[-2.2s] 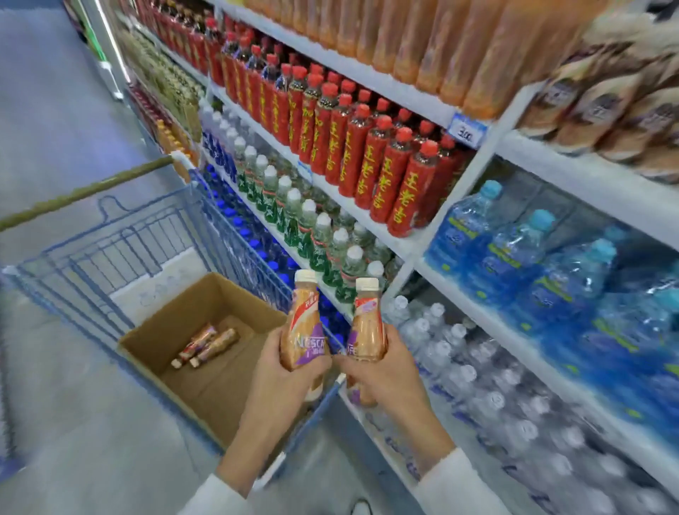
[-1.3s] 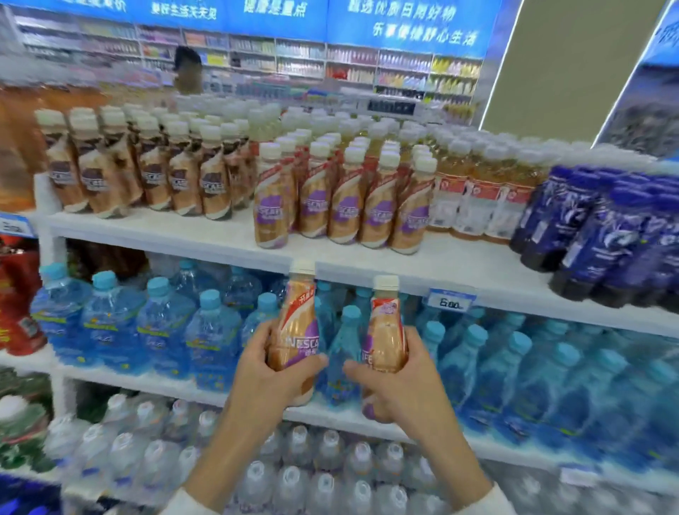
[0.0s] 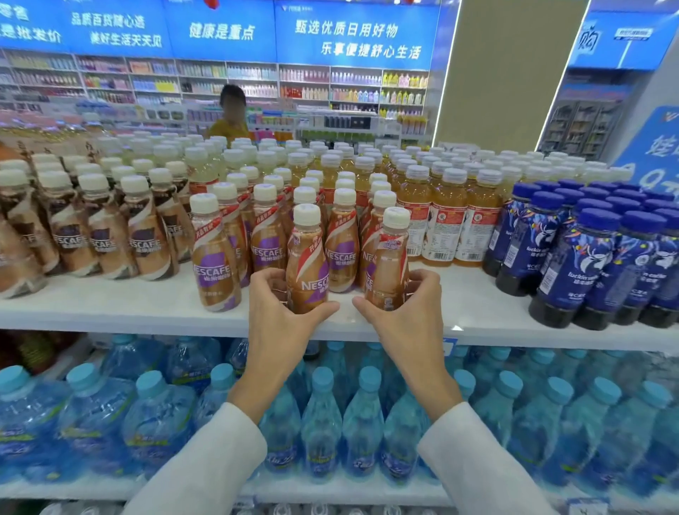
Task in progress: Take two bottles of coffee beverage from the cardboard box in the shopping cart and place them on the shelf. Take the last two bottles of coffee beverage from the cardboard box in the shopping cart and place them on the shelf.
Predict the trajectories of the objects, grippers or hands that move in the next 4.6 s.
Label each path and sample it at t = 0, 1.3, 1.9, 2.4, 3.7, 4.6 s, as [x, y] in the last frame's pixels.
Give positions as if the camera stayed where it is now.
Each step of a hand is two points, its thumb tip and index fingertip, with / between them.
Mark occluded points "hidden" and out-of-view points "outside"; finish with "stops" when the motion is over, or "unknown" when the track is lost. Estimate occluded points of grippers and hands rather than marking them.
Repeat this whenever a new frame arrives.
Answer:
purple-label Nescafe coffee bottle: [307, 263] [269, 260] [257, 255] [255, 256] [255, 256] hidden
purple-label Nescafe coffee bottle: [388, 264] [308, 260] [293, 257] [293, 257] [297, 262] hidden
left hand: [339, 302]/[286, 272] [286, 296]/[249, 279] [275, 290]/[244, 281] [223, 288]/[190, 263] [113, 511]/[95, 493] unknown
right hand: [353, 298]/[406, 271] [297, 297]/[326, 275] [283, 293]/[310, 271] [285, 295]/[312, 270] [245, 472]/[244, 440] outside

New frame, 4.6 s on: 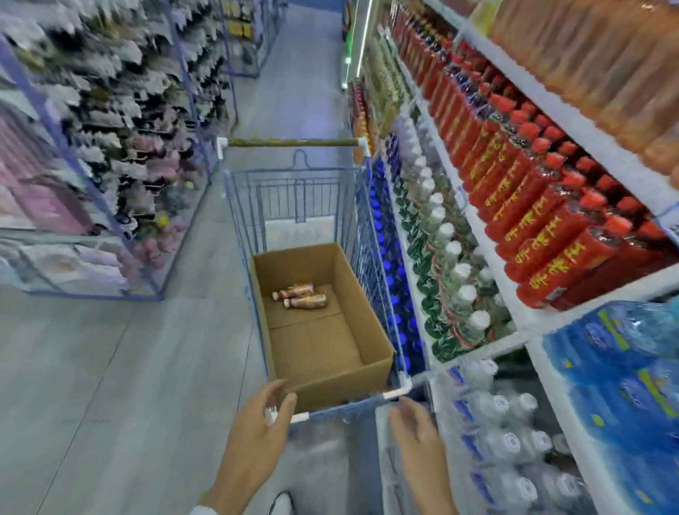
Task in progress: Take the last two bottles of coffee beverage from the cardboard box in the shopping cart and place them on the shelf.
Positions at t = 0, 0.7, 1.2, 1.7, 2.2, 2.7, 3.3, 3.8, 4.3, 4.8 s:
purple-label Nescafe coffee bottle: [307, 303] [307, 303] [299, 324] [292, 346] [282, 374] [278, 373] [287, 317] [357, 303] [512, 414] outside
purple-label Nescafe coffee bottle: [295, 291] [295, 291] [295, 291] [295, 291] [292, 292] [296, 291] [337, 273] [407, 302] outside hidden
left hand: [293, 396]/[292, 385] [306, 306]/[306, 312] unknown
right hand: [386, 406]/[393, 399] [354, 315]/[358, 316] unknown

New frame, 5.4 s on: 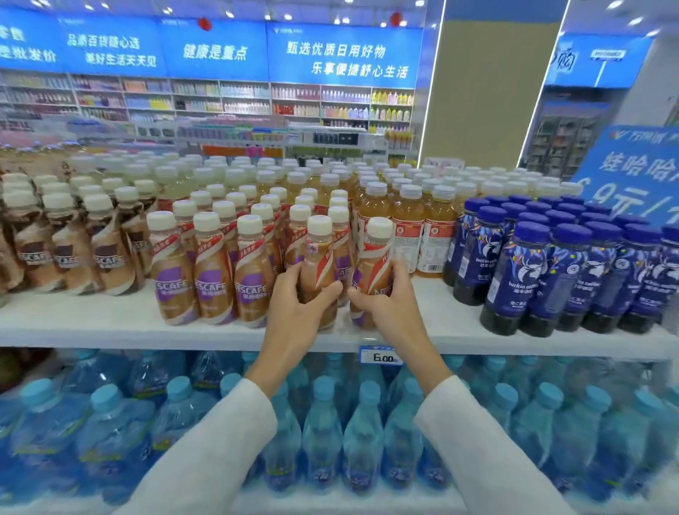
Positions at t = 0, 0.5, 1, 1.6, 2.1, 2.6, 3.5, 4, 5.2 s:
purple-label Nescafe coffee bottle: [319, 274] [318, 277] [319, 277] [316, 277] [298, 275] [296, 273] [293, 273] [291, 288] [291, 288]
purple-label Nescafe coffee bottle: [372, 274] [368, 275] [363, 275] [355, 277] [335, 275] [332, 274] [333, 275] [326, 278] hidden
left hand: [338, 280]/[313, 262] [344, 311]/[300, 276] [322, 319]/[299, 285] [326, 318]/[293, 290] [308, 319]/[278, 293] [306, 315]/[279, 293] [309, 320]/[282, 299] [180, 385]/[164, 364] outside
right hand: [347, 289]/[369, 260] [350, 319]/[369, 274] [335, 320]/[365, 281] [340, 318]/[367, 287] [318, 315]/[348, 289] [317, 313]/[347, 287] [315, 314]/[348, 284] [243, 375]/[259, 342] [100, 271]/[133, 248]

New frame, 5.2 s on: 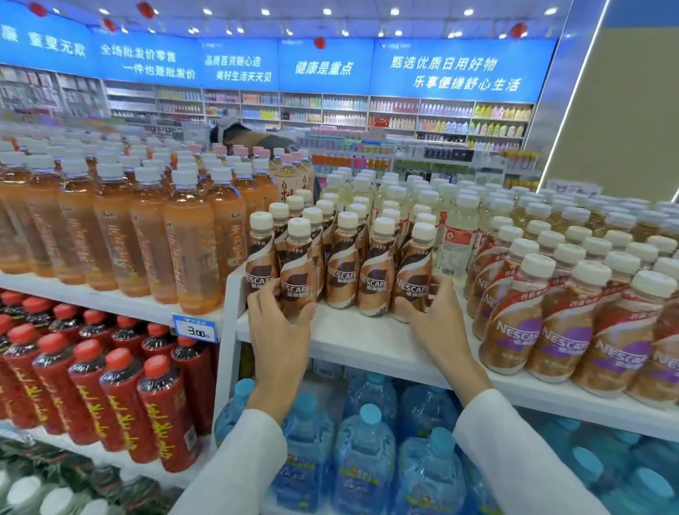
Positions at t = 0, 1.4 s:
left hand: [313, 304]/[280, 280] [269, 281]/[243, 257]

